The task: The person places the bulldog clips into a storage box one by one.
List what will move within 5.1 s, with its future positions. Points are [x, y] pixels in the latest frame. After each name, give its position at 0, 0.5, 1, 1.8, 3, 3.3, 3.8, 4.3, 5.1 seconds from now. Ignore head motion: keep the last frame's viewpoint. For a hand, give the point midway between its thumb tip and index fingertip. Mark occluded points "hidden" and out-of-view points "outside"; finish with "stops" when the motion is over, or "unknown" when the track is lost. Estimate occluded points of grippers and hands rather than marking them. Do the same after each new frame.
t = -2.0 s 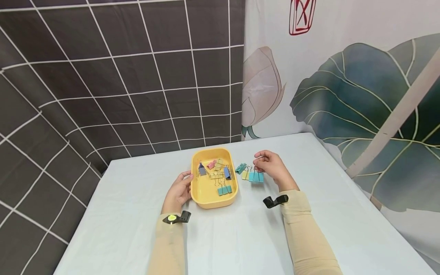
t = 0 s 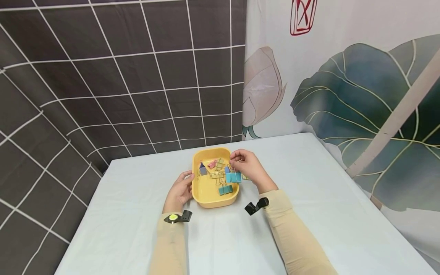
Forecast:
large teal bulldog clip: [234, 177] [223, 181] [216, 183] [211, 184] [209, 189] stops
right hand: [233, 161] [222, 164] [215, 167] [213, 169] [229, 161] [244, 156] [258, 154] [258, 157] [254, 161]

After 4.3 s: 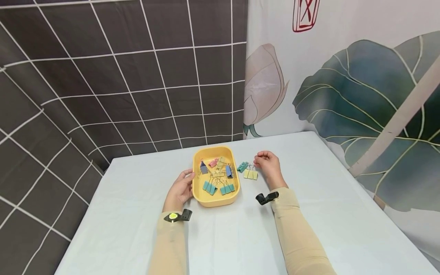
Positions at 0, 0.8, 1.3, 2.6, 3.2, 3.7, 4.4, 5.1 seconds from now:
yellow bulldog clip: [251, 174] [251, 174] [251, 175] [253, 174] [251, 170] [247, 168] [237, 166] [227, 166]
right hand: [260, 156] [255, 160] [255, 161] [257, 160] [255, 155] [249, 154] [240, 153] [232, 154]

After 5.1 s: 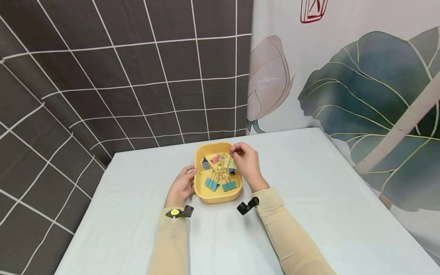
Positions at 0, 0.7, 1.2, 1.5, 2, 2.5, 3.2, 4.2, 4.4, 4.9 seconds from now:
yellow bulldog clip: [230, 163] [227, 168] [228, 179] stops
small teal bulldog clip: [244, 164] [244, 164] [244, 164] [244, 164] [244, 164] [245, 163] [244, 163] [246, 158] [246, 155] [240, 150]
right hand: [234, 151] [231, 153] [242, 148] [248, 146] [253, 149] [255, 155] [253, 157] [256, 151] [255, 149] [249, 142]

